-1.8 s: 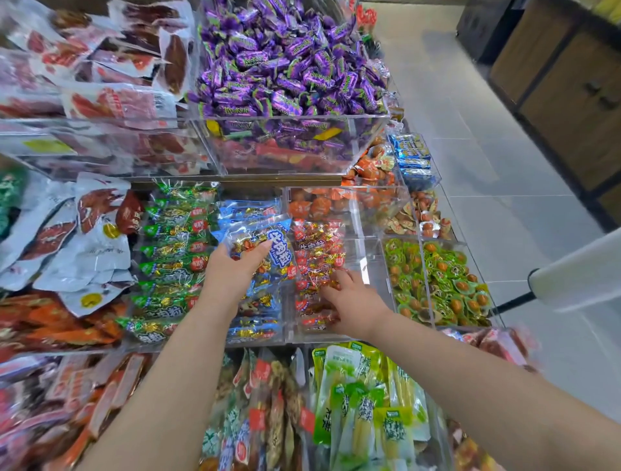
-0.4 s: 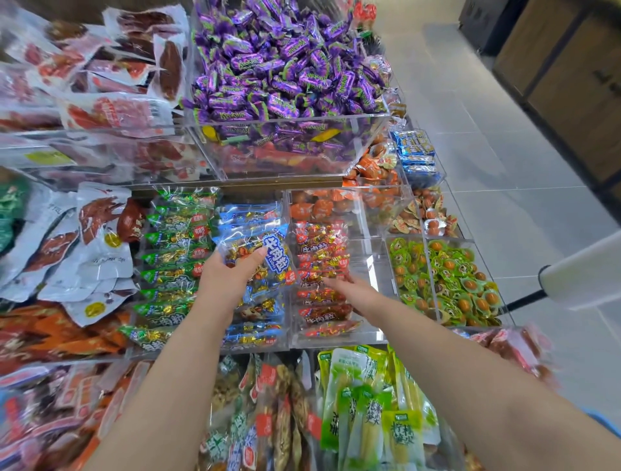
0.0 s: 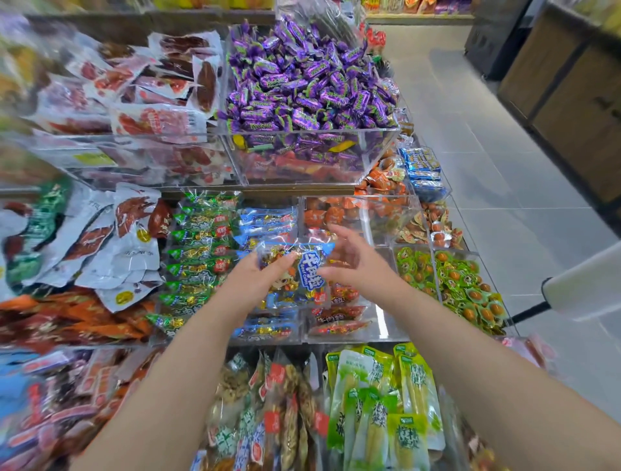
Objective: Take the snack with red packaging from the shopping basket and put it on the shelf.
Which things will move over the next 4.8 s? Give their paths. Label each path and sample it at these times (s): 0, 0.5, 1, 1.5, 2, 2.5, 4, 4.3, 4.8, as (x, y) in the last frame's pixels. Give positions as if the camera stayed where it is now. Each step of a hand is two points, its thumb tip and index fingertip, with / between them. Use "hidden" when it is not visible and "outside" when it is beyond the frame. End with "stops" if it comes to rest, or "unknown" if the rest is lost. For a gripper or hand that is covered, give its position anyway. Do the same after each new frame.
blue beef snack packet: (296, 266) (324, 270) (265, 308) (282, 270) (252, 310) (255, 296) (267, 303) stops
left hand: (296, 248)/(272, 249) (259, 309)/(256, 288) (231, 299)/(232, 296) (248, 296)/(241, 296) (248, 293)/(242, 296) (248, 313)/(248, 280) (266, 333)/(272, 248) (257, 329)/(262, 263) (256, 313)/(259, 269)
right hand: (315, 269)/(323, 230) (330, 282)/(344, 254) (272, 318)/(277, 300) (291, 270)/(306, 244) (255, 320)/(236, 294) (268, 321)/(262, 281) (278, 326)/(280, 253) (272, 314)/(268, 286) (272, 317)/(268, 288)

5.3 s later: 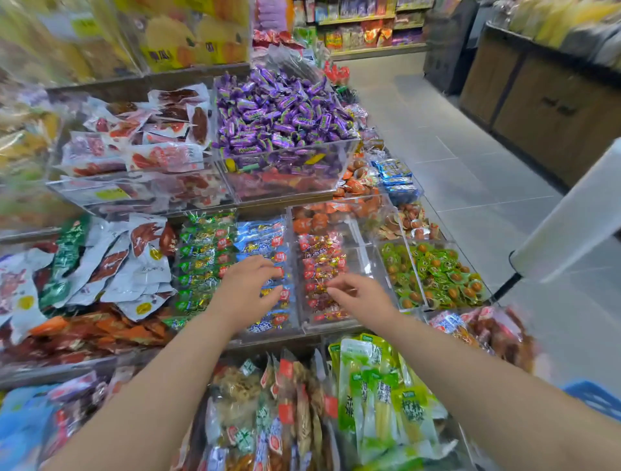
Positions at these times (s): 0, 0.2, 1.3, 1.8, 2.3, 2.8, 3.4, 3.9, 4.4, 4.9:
red beef snack packet: hidden hidden outside outside outside (582, 461) (582, 456) outside hidden hidden
red beef snack packet: hidden hidden hidden hidden hidden outside outside outside (584, 458) (605, 431)
left hand: (280, 289)/(280, 274) (373, 301)/(379, 302) outside outside outside (599, 459)/(557, 437) (585, 450)/(570, 435) outside/(611, 463) (595, 458)/(574, 444) (620, 433)/(598, 419)
right hand: (329, 291)/(325, 289) (405, 307)/(402, 312) outside outside outside outside outside outside outside outside

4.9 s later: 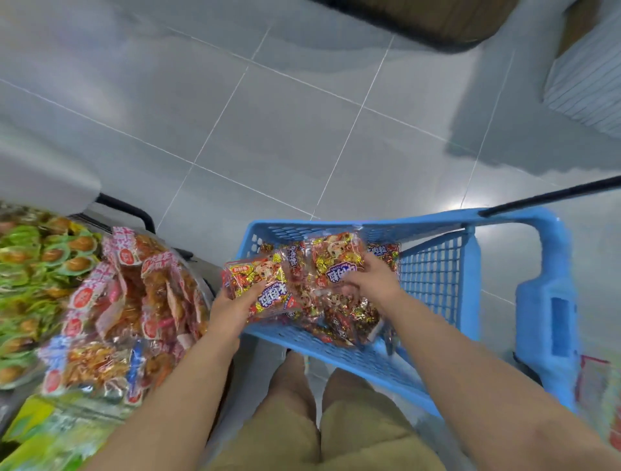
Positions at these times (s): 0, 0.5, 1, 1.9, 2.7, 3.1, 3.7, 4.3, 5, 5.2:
red beef snack packet: (260, 286) (87, 410) outside outside outside outside outside outside outside outside
red beef snack packet: (336, 259) (199, 298) outside outside outside outside hidden hidden hidden hidden
left hand: (265, 281)/(256, 275) (97, 387)/(82, 379) outside outside outside outside outside outside outside outside
right hand: (341, 276)/(353, 249) (219, 264)/(206, 260) outside outside outside outside outside outside outside outside

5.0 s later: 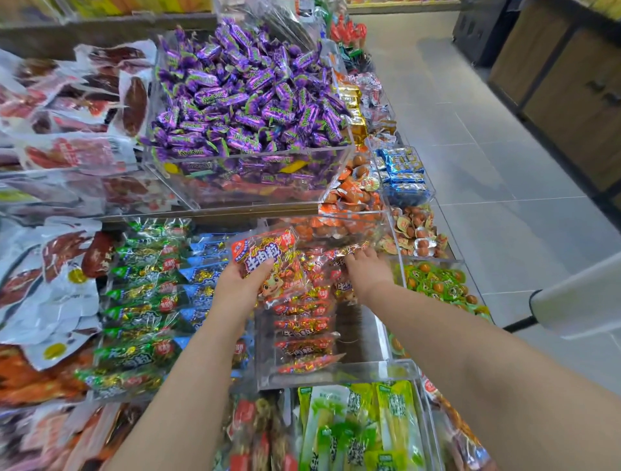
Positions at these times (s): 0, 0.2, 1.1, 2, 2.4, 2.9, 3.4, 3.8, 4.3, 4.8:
red beef snack packet: (269, 262) (269, 264) (288, 265) (357, 274) (341, 284) stops
left hand: (271, 257)/(266, 257) (271, 257)/(261, 256) (274, 243)/(275, 250) (339, 381)/(331, 365) (330, 386)/(339, 359) (326, 386)/(341, 365) (324, 385)/(341, 363) (326, 383)/(340, 358) (337, 383)/(344, 362) outside
right hand: (361, 276)/(351, 257) (353, 273)/(334, 242) (338, 258)/(335, 251) (372, 272)/(367, 266) (369, 286)/(355, 283) (353, 294)/(334, 259) (349, 280)/(330, 242) (353, 286)/(339, 239) (377, 331)/(371, 323) outside

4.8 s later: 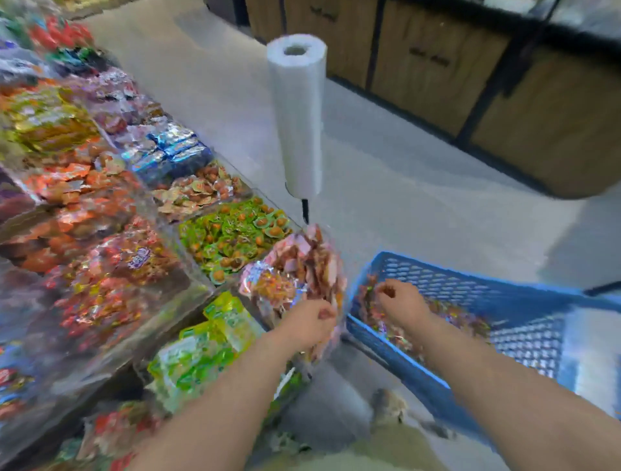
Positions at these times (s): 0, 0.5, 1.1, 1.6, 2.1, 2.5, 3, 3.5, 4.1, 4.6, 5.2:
red beef snack packet: hidden (447, 342) (428, 343) (448, 325) (410, 309) (378, 305) (381, 295) (362, 265) (152, 277) (17, 313) (47, 292)
red beef snack packet: hidden hidden (399, 325) (399, 325) (397, 327) (395, 329) (435, 320) (414, 259) (192, 244) (71, 226) (118, 260)
left hand: (331, 319)/(334, 319) (435, 355)/(419, 349) (400, 365)/(403, 362) (411, 374)/(409, 351) (412, 301)/(404, 296) (380, 298)/(374, 293) (383, 282)/(378, 284) (377, 244)/(344, 253) (158, 255)/(127, 270) outside (31, 287)/(20, 286)
right hand: (379, 297)/(372, 298) (468, 357)/(459, 357) (428, 360)/(421, 350) (464, 325)/(461, 327) (433, 316)/(426, 318) (394, 324)/(402, 338) (435, 322)/(444, 324) (422, 272)/(423, 262) (187, 271)/(191, 252) (92, 238)/(98, 217) (148, 261)/(140, 265)

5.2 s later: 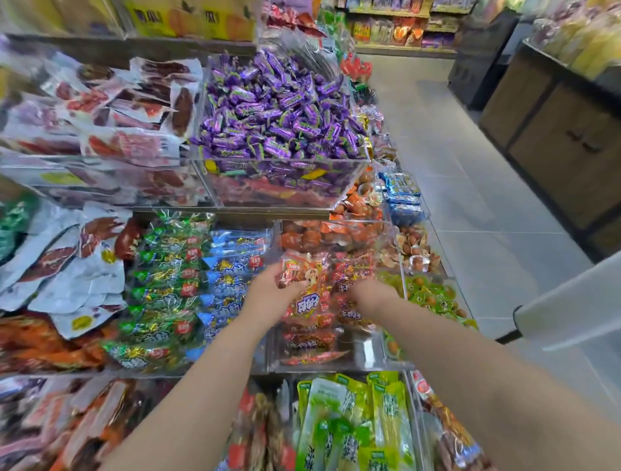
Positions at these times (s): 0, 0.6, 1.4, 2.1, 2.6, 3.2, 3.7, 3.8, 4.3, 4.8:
red beef snack packet: (306, 285) (306, 291) (306, 285) (357, 260) (351, 303) (348, 303) (348, 303) (348, 303) (348, 303) hidden
left hand: (306, 278)/(291, 266) (306, 283)/(296, 272) (309, 274)/(300, 268) (338, 297)/(329, 293) (327, 371)/(332, 363) (326, 373)/(333, 365) (356, 369)/(353, 360) (394, 375)/(393, 371) outside outside
right hand: (366, 302)/(351, 297) (354, 297)/(347, 271) (340, 286)/(345, 276) (358, 277)/(377, 254) (373, 311)/(347, 293) (365, 304)/(347, 268) (370, 321)/(364, 309) (404, 337)/(397, 327) outside outside

